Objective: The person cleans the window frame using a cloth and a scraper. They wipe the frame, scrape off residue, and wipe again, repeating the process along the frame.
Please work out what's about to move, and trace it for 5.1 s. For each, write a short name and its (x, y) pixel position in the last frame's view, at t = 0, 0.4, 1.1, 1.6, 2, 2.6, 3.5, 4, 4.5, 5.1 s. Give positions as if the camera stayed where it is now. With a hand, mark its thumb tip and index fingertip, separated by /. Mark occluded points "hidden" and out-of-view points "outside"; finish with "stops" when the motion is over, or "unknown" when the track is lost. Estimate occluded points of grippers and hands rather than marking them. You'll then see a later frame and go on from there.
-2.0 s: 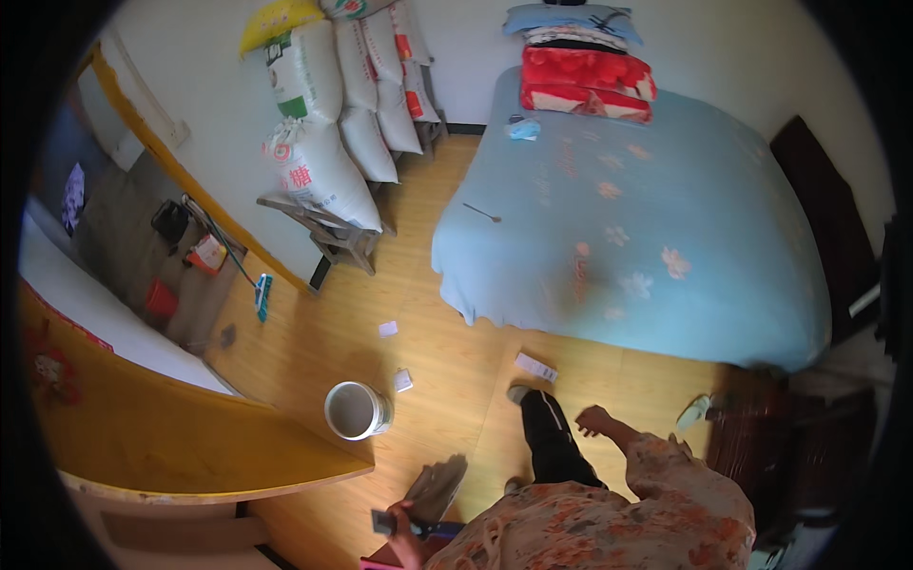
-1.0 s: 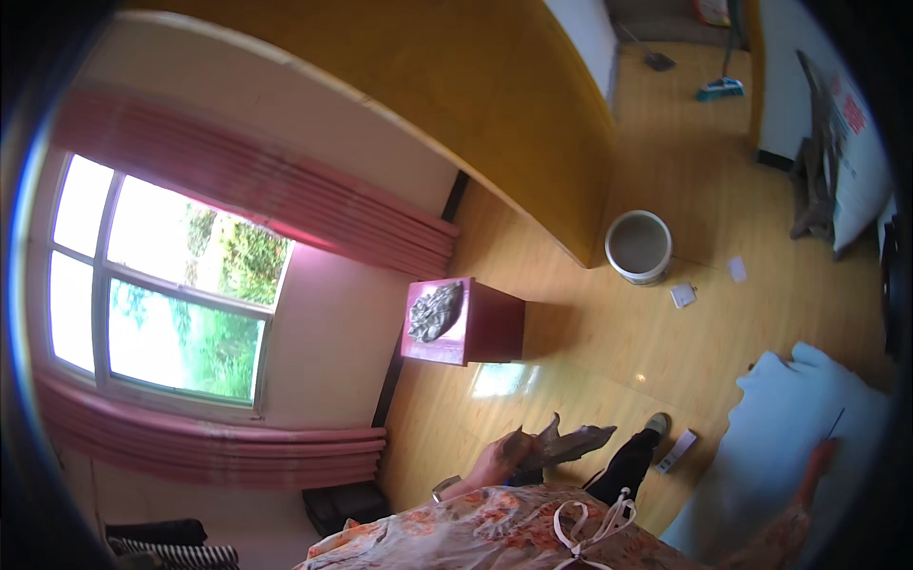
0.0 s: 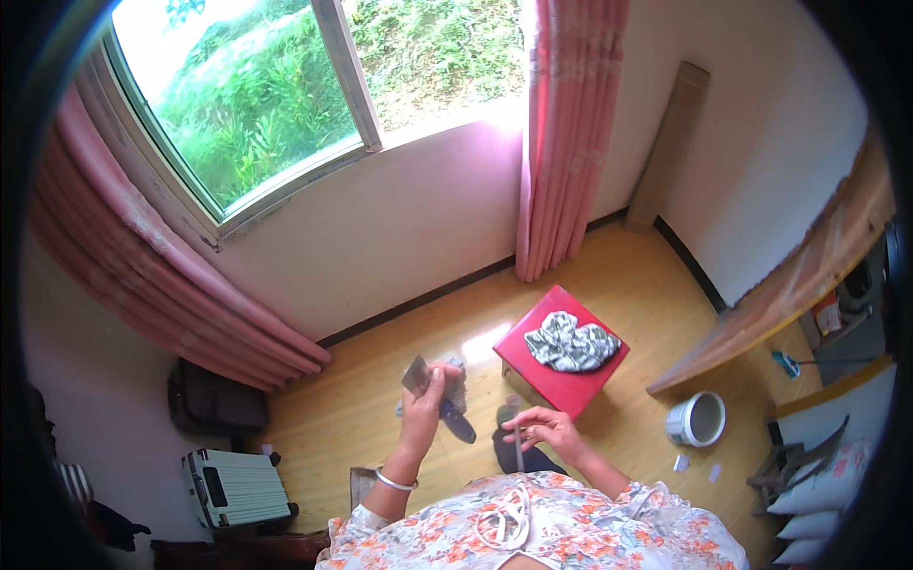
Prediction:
grey cloth: (451, 382) (427, 235) (452, 151) (418, 130) (457, 129) (456, 136) (444, 139) stops
blue-handled metal scraper: (435, 398) (404, 251) (419, 166) (399, 135) (444, 109) (432, 132) (417, 161) hidden hidden hidden
metal spoon: (516, 432) (449, 259) (442, 165) (439, 125) hidden hidden (460, 102) (435, 100) (442, 99) (446, 105)
left hand: (438, 368)/(454, 372) (411, 229)/(426, 236) (428, 160)/(438, 162) (410, 127)/(421, 130) (455, 109)/(462, 100) (425, 148)/(426, 142) (415, 160)/(410, 154) stops
right hand: (529, 428)/(515, 422) (454, 318)/(447, 299) (471, 165)/(472, 157) (473, 179)/(464, 177) (465, 158)/(460, 158) (488, 136)/(485, 134) (490, 122)/(478, 121) (470, 135)/(455, 135) (475, 129)/(460, 129) (484, 134)/(468, 133)

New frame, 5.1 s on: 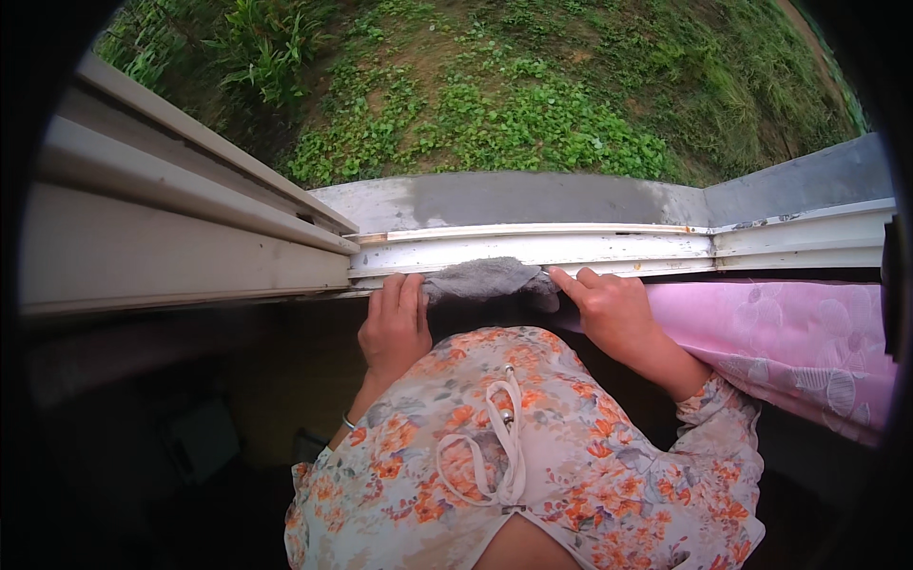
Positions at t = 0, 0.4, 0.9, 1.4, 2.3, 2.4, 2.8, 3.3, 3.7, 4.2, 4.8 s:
grey cloth: (488, 281) (487, 289) (488, 290) (448, 295) (444, 218) (460, 184) (452, 197) (505, 191) (591, 221) (561, 281) (463, 282)
blue-handled metal scraper: hidden (426, 309) (426, 309) (430, 315) (388, 216) (412, 154) (456, 82) (536, 145) (472, 330) (446, 344) (400, 332)
metal spoon: (552, 274) (575, 266) (555, 273) (473, 278) (464, 185) (496, 127) (511, 137) (523, 172) (521, 201) (519, 238) (514, 284)
left hand: (423, 297)/(421, 276) (424, 294)/(422, 278) (423, 296)/(422, 277) (428, 298)/(420, 277) (403, 173)/(399, 145) (436, 101)/(440, 70) (458, 97)/(459, 75) (568, 145)/(572, 119) (498, 310)/(523, 272) (460, 328)/(461, 321) (372, 303)/(389, 285)
right hand: (584, 302)/(559, 275) (607, 282)/(588, 265) (585, 307)/(568, 271) (514, 309)/(478, 275) (475, 211)/(457, 174) (496, 160)/(485, 120) (518, 155)/(508, 135) (519, 184)/(505, 171) (607, 233)/(603, 211) (632, 280)/(632, 259) (541, 298)/(512, 280)

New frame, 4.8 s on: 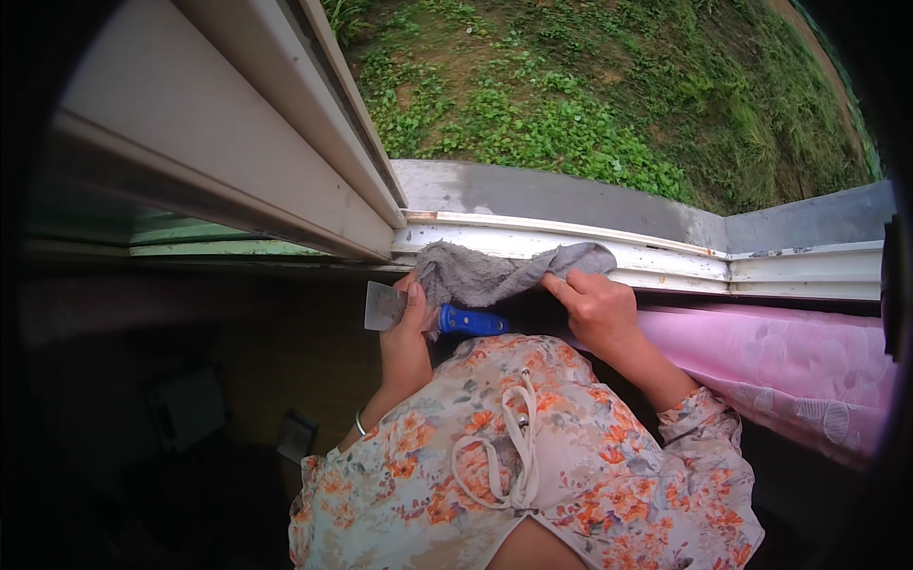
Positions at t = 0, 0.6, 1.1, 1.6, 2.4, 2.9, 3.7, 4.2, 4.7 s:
grey cloth: (502, 272) (518, 271) (523, 272) (509, 273) (481, 251) (558, 164) (573, 174) (639, 257) (515, 280)
blue-handled metal scraper: (432, 315) (448, 294) hidden hidden (435, 266) (544, 71) (517, 99) (605, 387) (416, 348)
metal spoon: (549, 281) (558, 274) (590, 270) (526, 273) (507, 243) (593, 106) (584, 188) hidden hidden
left hand: (409, 281)/(425, 266) (452, 282)/(433, 266) (453, 277)/(440, 275) (453, 276)/(440, 283) (459, 241)/(447, 234) (563, 56)/(538, 70) (555, 40)/(564, 25) (643, 385)/(646, 326) (449, 337)/(464, 317)
right hand: (573, 297)/(548, 277) (600, 300)/(568, 277) (623, 294)/(597, 274) (557, 304)/(530, 274) (526, 265)/(507, 237) (593, 126)/(588, 95) (601, 203)/(588, 189) (634, 245)/(625, 240) (575, 279)/(565, 270)

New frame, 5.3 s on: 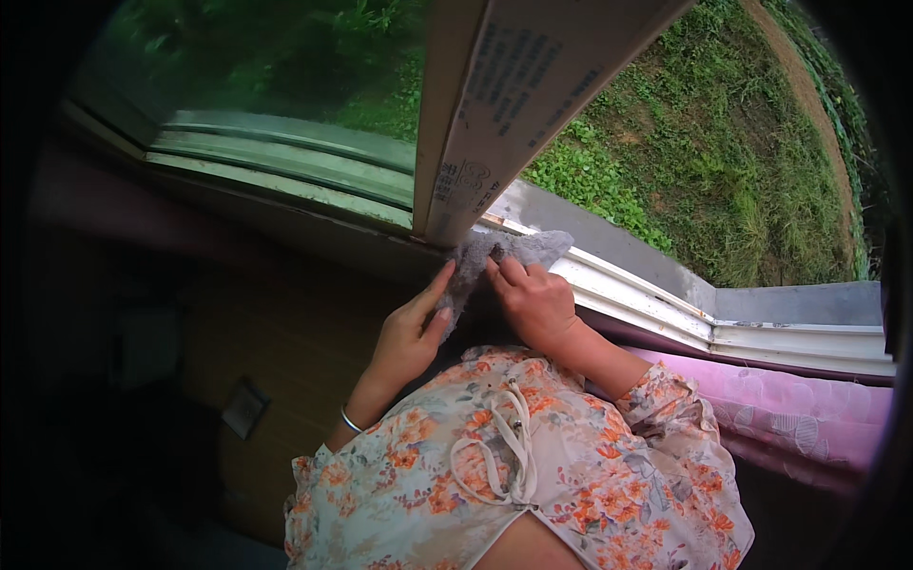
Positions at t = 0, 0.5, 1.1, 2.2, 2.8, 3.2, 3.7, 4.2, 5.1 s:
grey cloth: (488, 259) (505, 252) (578, 279) (508, 255) (548, 267) (507, 250) (588, 286) (489, 248) (527, 264)
blue-handled metal scraper: (431, 321) (445, 312) (520, 331) (490, 298) (523, 296) (488, 269) (564, 297) (444, 299) (480, 310)
metal spoon: (496, 261) (496, 259) (585, 299) hidden hidden hidden hidden hidden (616, 274)
left hand: (448, 315)/(450, 267) (453, 310)/(459, 256) (529, 338)/(561, 294) (495, 298)/(507, 245) (520, 284)/(525, 257) (494, 263)/(487, 237) (557, 298)/(568, 276) (454, 302)/(445, 259) (489, 300)/(494, 276)
right hand: (506, 290)/(487, 260) (503, 288)/(490, 260) (591, 322)/(582, 302) (542, 279)/(527, 262) (570, 287)/(551, 265) (524, 258)/(518, 246) (608, 301)/(597, 281) (502, 285)/(479, 266) (614, 269)/(614, 269)

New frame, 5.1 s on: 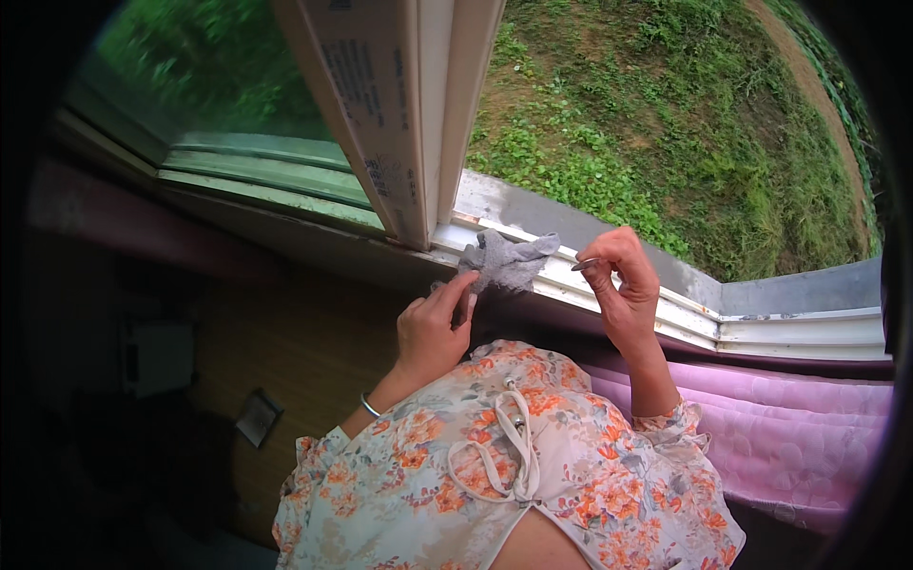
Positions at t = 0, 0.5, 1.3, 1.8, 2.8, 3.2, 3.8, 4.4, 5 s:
grey cloth: (506, 262) (508, 267) (513, 267) (484, 259) (478, 258) (461, 249) (451, 252) (517, 272) (496, 261)
blue-handled metal scraper: (461, 309) (481, 316) (475, 314) (475, 313) (469, 310) (433, 303) (425, 303) (482, 312) (465, 306)
metal spoon: (588, 264) (542, 281) (558, 292) (526, 283) (528, 292) (514, 276) (491, 249) (563, 302) (551, 278)
left hand: (469, 299)/(473, 275) (493, 311)/(494, 303) (493, 305)/(490, 284) (496, 303)/(495, 282) (488, 300)/(485, 282) (459, 293)/(451, 275) (450, 292)/(439, 273) (484, 311)/(488, 280) (480, 305)/(478, 275)
right hand: (586, 259)/(585, 259) (550, 281)/(547, 274) (559, 290)/(549, 285) (511, 281)/(502, 276) (515, 290)/(509, 283) (484, 281)/(477, 268) (484, 247)/(469, 245) (561, 299)/(546, 297) (550, 273)/(536, 278)

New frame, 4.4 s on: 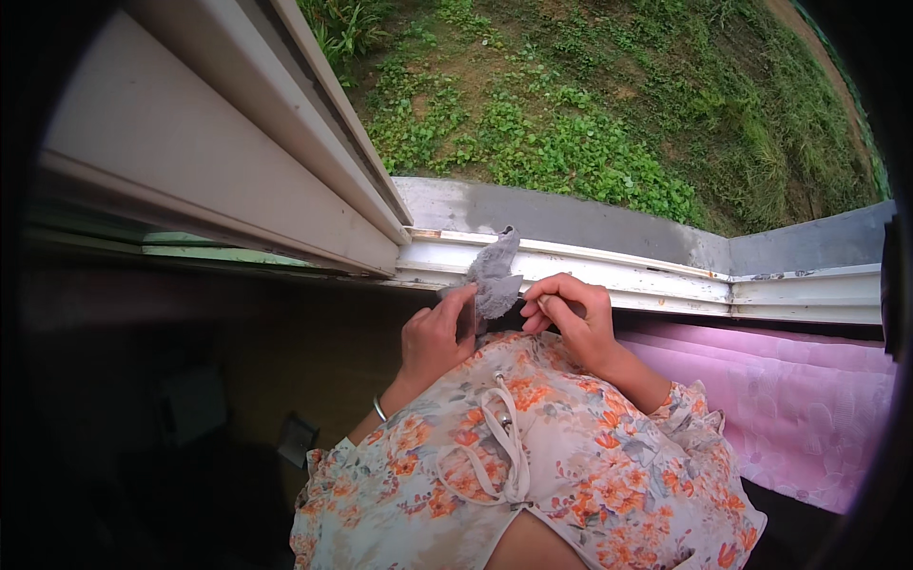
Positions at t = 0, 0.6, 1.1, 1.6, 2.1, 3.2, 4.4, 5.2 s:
grey cloth: (494, 275) (469, 268) (429, 260) (487, 262) (445, 269) (414, 273) (520, 282) (574, 285)
blue-handled metal scraper: (466, 321) (447, 318) (400, 310) (464, 304) (412, 294) (390, 288) (486, 287) (535, 284)
metal spoon: (545, 301) (529, 276) (457, 288) (528, 302) (478, 261) (436, 265) (556, 295) (667, 302)
left hand: (469, 318)/(467, 288) (463, 315)/(454, 285) (413, 306)/(396, 278) (471, 302)/(465, 294) (428, 285)/(414, 282) (400, 274)/(386, 279) (504, 282)/(485, 283) (560, 286)/(542, 277)
right hand: (543, 298)/(526, 298) (527, 271)/(513, 279) (440, 287)/(434, 281) (518, 295)/(510, 296) (458, 265)/(454, 277) (423, 271)/(418, 272) (542, 292)/(536, 293) (667, 296)/(653, 306)

